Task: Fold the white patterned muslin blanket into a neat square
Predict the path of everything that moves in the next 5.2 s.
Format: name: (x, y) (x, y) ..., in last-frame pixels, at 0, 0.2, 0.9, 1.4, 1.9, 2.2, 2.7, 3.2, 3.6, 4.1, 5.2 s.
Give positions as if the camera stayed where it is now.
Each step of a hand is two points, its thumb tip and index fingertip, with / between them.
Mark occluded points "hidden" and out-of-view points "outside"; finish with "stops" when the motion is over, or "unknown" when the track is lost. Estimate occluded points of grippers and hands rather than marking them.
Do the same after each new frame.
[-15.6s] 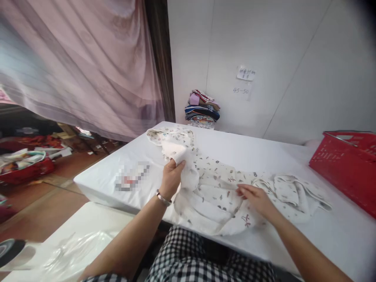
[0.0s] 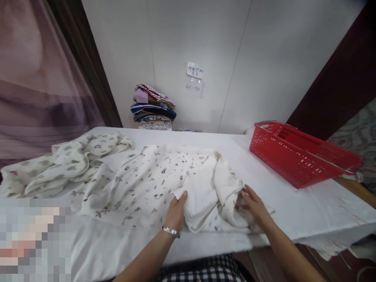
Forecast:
white patterned muslin blanket: (170, 188) (169, 189) (170, 189) (174, 190) (177, 190) (178, 190) (178, 187) (185, 192) (188, 193) (190, 197) (213, 194)
left hand: (187, 192)/(188, 189) (192, 195)/(193, 191) (192, 195)/(192, 192) (200, 204)/(199, 192) (200, 202)/(202, 205) (197, 201)/(198, 205) (197, 191)/(194, 200) (200, 132)/(201, 140) (228, 145)/(223, 152) (228, 146)/(223, 153) (248, 118)/(249, 121)
right hand: (242, 192)/(244, 186) (247, 190)/(247, 188) (243, 188)/(241, 185) (211, 202)/(210, 189) (204, 206)/(202, 194) (205, 208)/(199, 195) (206, 208)/(197, 193) (254, 196)/(252, 176) (275, 199)/(274, 186) (240, 202)/(231, 198) unknown

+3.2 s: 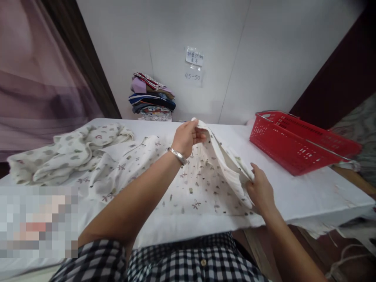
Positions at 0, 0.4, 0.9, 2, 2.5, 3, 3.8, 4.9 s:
white patterned muslin blanket: (185, 179) (188, 179) (190, 183) (212, 181) (196, 166) (195, 171) (200, 180) (199, 173)
left hand: (200, 119)/(200, 127) (227, 133)/(223, 140) (227, 133)/(222, 140) (248, 105)/(249, 108) (282, 123)/(282, 124) (283, 146)/(284, 147) (223, 144)/(222, 144) (199, 140)/(199, 139)
right hand: (252, 182)/(250, 163) (271, 185)/(271, 172) (238, 189)/(229, 185) unknown

